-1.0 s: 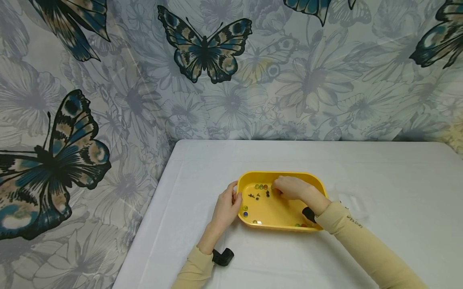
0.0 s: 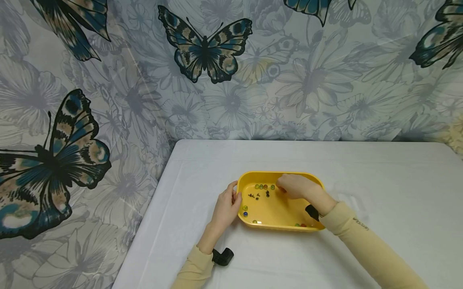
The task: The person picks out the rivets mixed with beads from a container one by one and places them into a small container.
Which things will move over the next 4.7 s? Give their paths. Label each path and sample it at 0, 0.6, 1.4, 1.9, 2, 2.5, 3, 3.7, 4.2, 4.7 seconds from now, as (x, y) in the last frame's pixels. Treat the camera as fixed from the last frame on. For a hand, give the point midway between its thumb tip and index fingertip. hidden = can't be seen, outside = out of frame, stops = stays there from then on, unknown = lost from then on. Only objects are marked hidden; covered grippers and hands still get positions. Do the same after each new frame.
right hand: (290, 192) (296, 192) (311, 189) (322, 187) (325, 187) (333, 188) (344, 190) (353, 194) (356, 196) (356, 197)

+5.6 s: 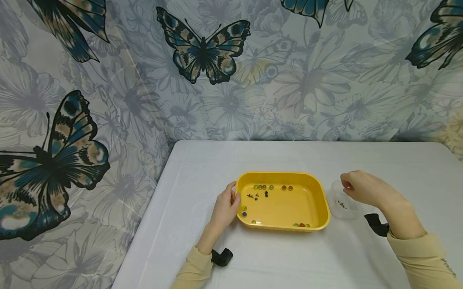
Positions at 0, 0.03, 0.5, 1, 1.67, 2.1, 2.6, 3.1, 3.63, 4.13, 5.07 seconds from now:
right hand: (352, 192) (351, 192) (344, 189) (335, 187) (318, 185) (309, 186) (300, 186) (291, 188) (283, 190) (277, 193) (273, 197)

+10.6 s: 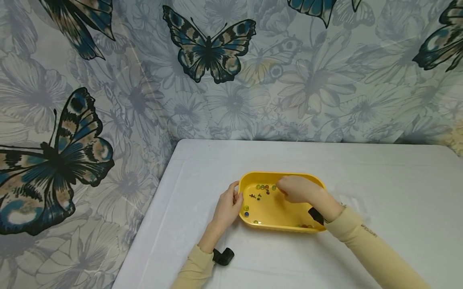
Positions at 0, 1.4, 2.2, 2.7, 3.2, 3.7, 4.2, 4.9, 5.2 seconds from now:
right hand: (292, 194) (322, 189) (342, 192) (350, 194) (351, 196) (358, 196) (357, 195) (343, 188) (337, 187)

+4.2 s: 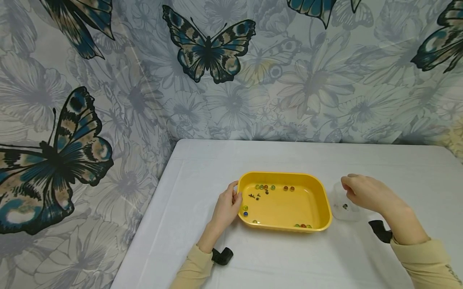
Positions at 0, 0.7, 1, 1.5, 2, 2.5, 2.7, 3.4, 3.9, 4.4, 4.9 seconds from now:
right hand: (355, 195) (342, 188) (336, 187) (322, 186) (308, 185) (296, 186) (292, 186) (282, 189) (277, 190) (275, 192) (273, 194)

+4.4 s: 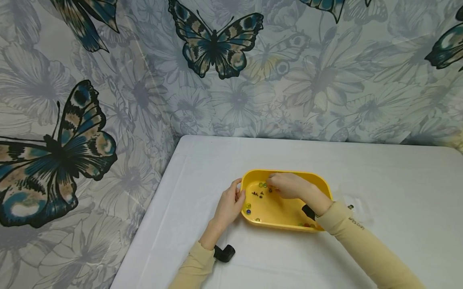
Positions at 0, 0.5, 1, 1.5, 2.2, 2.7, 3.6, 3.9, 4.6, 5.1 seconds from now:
right hand: (279, 191) (277, 193) (276, 193) (275, 194) (276, 194) (277, 195) (278, 195) (277, 194) (285, 192) (297, 191)

